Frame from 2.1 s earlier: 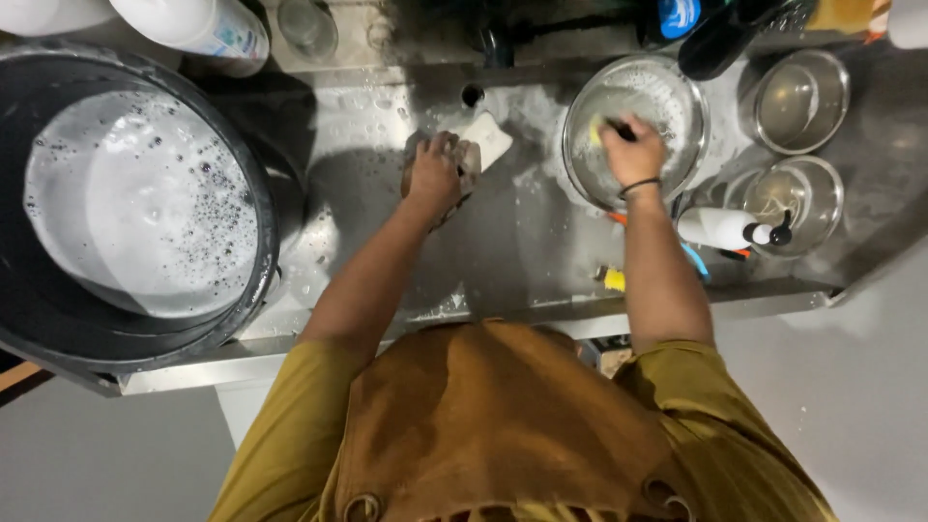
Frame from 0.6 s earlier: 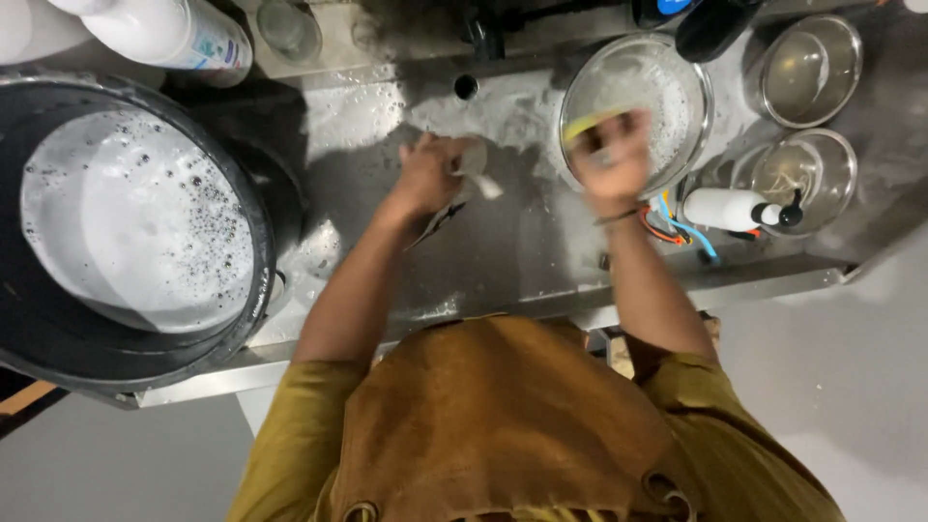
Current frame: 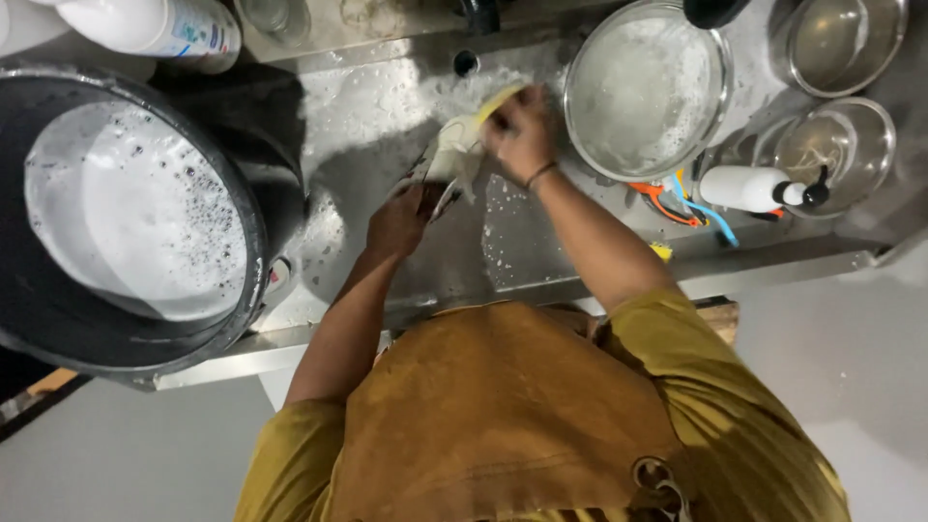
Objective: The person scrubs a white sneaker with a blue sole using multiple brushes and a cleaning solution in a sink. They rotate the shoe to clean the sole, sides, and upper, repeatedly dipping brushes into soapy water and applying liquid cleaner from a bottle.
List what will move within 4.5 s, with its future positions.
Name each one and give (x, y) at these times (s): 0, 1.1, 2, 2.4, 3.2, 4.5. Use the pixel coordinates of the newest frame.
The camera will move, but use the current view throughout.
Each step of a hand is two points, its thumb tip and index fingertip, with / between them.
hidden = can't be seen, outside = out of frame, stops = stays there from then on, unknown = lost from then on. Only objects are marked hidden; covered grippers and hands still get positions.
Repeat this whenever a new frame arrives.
white sneaker with blue sole: (450, 162) (441, 165) (439, 155) (437, 158) (474, 196) (474, 206)
dark-backed brush with yellow bristles: (500, 107) (454, 147) (443, 201) (463, 143) (616, 127) (557, 188)
left hand: (421, 211)/(421, 196) (430, 199)/(443, 195) (417, 185)/(413, 157) (423, 190)/(406, 161) (510, 229)/(495, 246) (454, 256)/(430, 222)
right hand: (481, 132)/(489, 119) (439, 210)/(424, 165) (446, 193)/(443, 155) (451, 276)/(438, 244) (595, 130)/(606, 126) (571, 196)/(578, 208)

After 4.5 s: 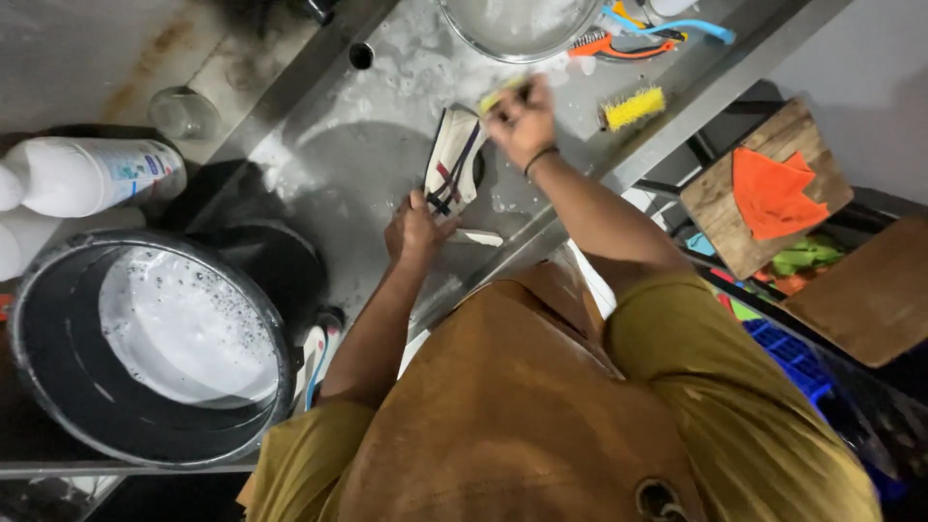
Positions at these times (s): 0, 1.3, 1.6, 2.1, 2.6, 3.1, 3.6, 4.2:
white sneaker with blue sole: (452, 167) (434, 174) (424, 166) (436, 197) (373, 197) (371, 214) (410, 194) (395, 185)
dark-backed brush with yellow bristles: (506, 99) (488, 110) (461, 134) (426, 142) outside (375, 171) (449, 136) (413, 180)
left hand: (462, 222)/(424, 205) (429, 156)/(389, 128) (448, 159)/(389, 131) (451, 192)/(401, 150) (379, 229)/(347, 181) (384, 216)/(344, 181) (393, 229)/(371, 186) (414, 236)/(348, 194)
right hand: (524, 97)/(537, 103) (466, 126)/(476, 111) (464, 140)/(468, 121) (431, 144)/(437, 130) (483, 2)/outside (388, 165)/(384, 141) (450, 133)/(464, 112) (437, 160)/(429, 157)

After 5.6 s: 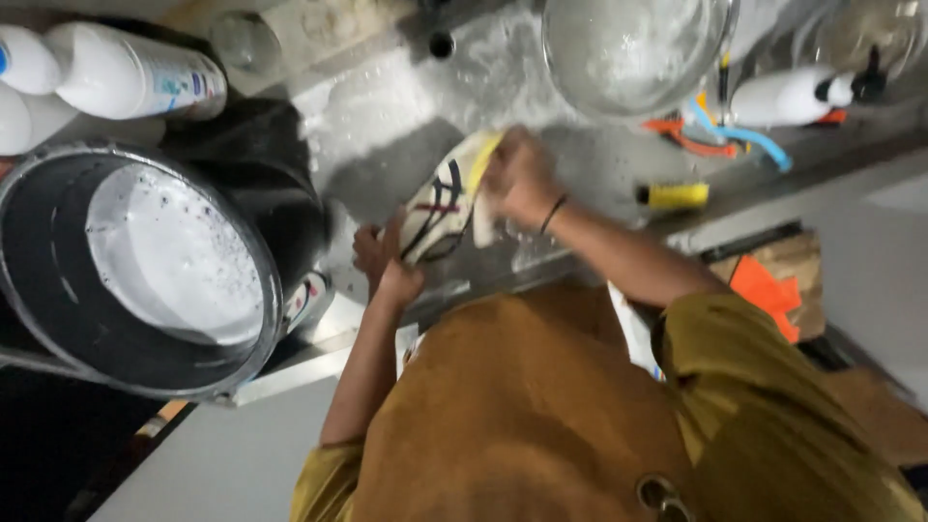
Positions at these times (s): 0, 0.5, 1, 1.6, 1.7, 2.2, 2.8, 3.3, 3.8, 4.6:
white sneaker with blue sole: (447, 200) (470, 146) (477, 111) (464, 163) (471, 168) (437, 258) (399, 224) (467, 195) (427, 168) (493, 176)
dark-backed brush with yellow bristles: (489, 160) (552, 218) stops
white pump bottle with black top: (789, 96) (789, 96) (789, 96) (789, 96) (789, 96) (789, 96) (789, 96) (789, 96) (787, 111) (558, 227)
left hand: (418, 269)/(400, 218) (431, 199)/(419, 156) (445, 113)/(432, 63) (428, 166)/(406, 158) (424, 171)/(419, 180) (408, 260)/(408, 232) (310, 187)/(337, 197) (429, 232)/(387, 177) (416, 213)/(389, 196) (492, 236)/(472, 206)
right hand: (497, 160)/(501, 151) outside/(661, 0) outside (523, 142)/(514, 143) (489, 212)/(479, 210) (454, 248)/(461, 254) (535, 63)/(480, 34) outside (794, 104)/(898, 83) (526, 206)/(521, 177)

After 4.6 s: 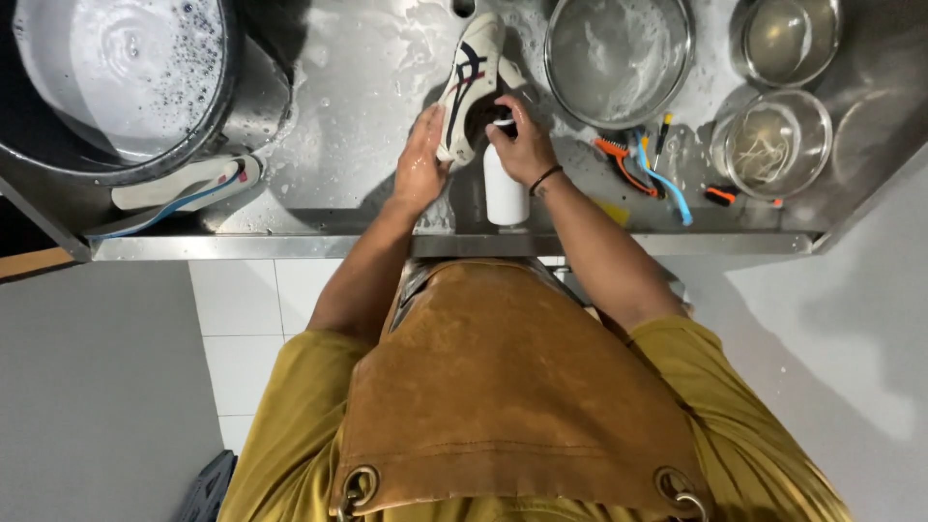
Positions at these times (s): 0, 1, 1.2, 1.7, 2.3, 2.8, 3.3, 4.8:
white sneaker with blue sole: (470, 87) (463, 91) (448, 86) (484, 78) (467, 83) (415, 94) (418, 116) (408, 106)
white pump bottle with black top: (506, 177) (496, 164) (616, 144) (708, 116) (703, 124) stops
blue long-handled brush: (663, 181) (663, 181) (663, 181) (663, 181) (677, 177) (586, 56) (469, 151) (472, 128)
left hand: (449, 152)/(444, 103) (457, 152)/(422, 118) (437, 150)/(405, 123) (482, 96)/(488, 18) (477, 34)/(454, 6) (356, 111)/(325, 94) (392, 196)/(405, 129) (375, 157)/(393, 114)
right hand: (489, 126)/(493, 101) (497, 117)/(508, 90) (628, 142)/(668, 103) (723, 118)/(774, 94) (718, 192)/(711, 200) (602, 88)/(600, 91) (496, 170)/(491, 160) (490, 142)/(478, 148)

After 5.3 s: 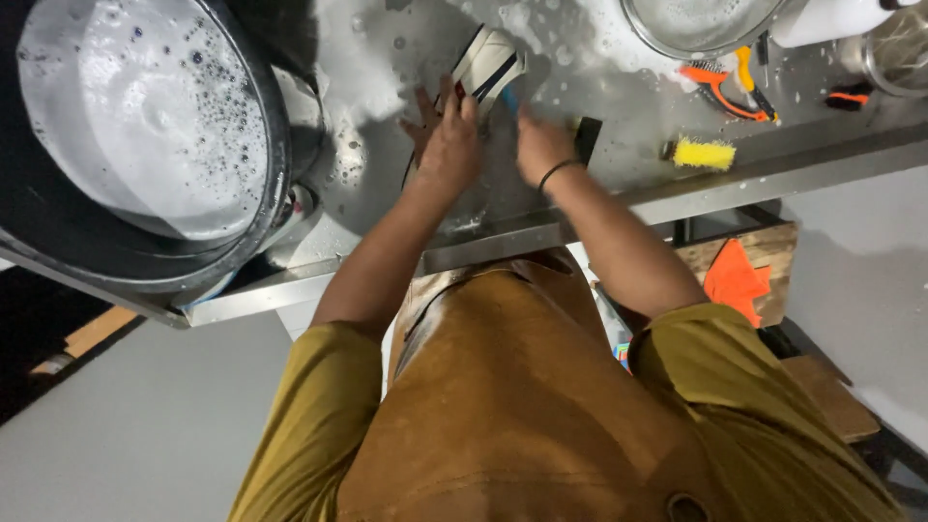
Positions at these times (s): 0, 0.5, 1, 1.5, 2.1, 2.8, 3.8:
white sneaker with blue sole: (471, 90) (468, 90) (459, 83) (461, 82) (466, 76) (470, 76) (430, 77)
blue long-handled brush: (512, 101) (516, 91) (507, 80) (487, 121) (512, 72) (506, 119) (611, 31)
left hand: (459, 148)/(461, 103) (455, 136)/(457, 101) (467, 144)/(445, 78) (466, 143)/(450, 110) (470, 143)/(452, 87) (461, 146)/(457, 69) (383, 110)/(359, 71)
right hand: (520, 141)/(515, 116) (525, 128)/(521, 133) (517, 148)/(508, 142) (509, 169)/(497, 168) (530, 120)/(519, 113) (529, 144)/(518, 136) (641, 71)/(628, 54)

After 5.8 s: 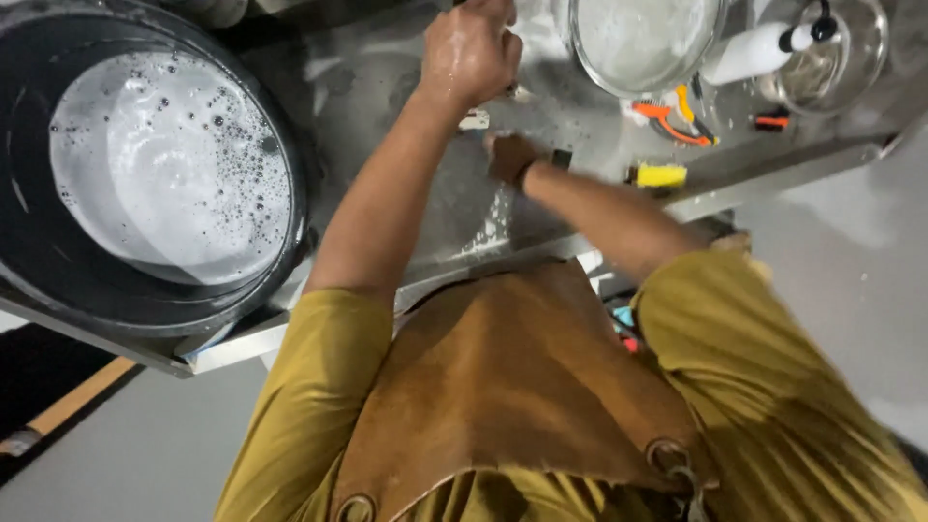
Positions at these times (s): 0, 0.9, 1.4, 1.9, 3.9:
white sneaker with blue sole: (478, 113) (414, 152) (406, 145) (407, 153) (389, 121)
blue long-handled brush: hidden (518, 127) hidden hidden (406, 126)
left hand: (515, 53)/(515, 33) (394, 87)/(363, 73) (389, 131)/(367, 118) (377, 137)/(353, 121) (386, 138)/(359, 114)
right hand: (507, 153)/(501, 153) (557, 160)/(545, 139) (461, 202)/(464, 204) (466, 217)/(463, 217) (450, 176)/(447, 179)

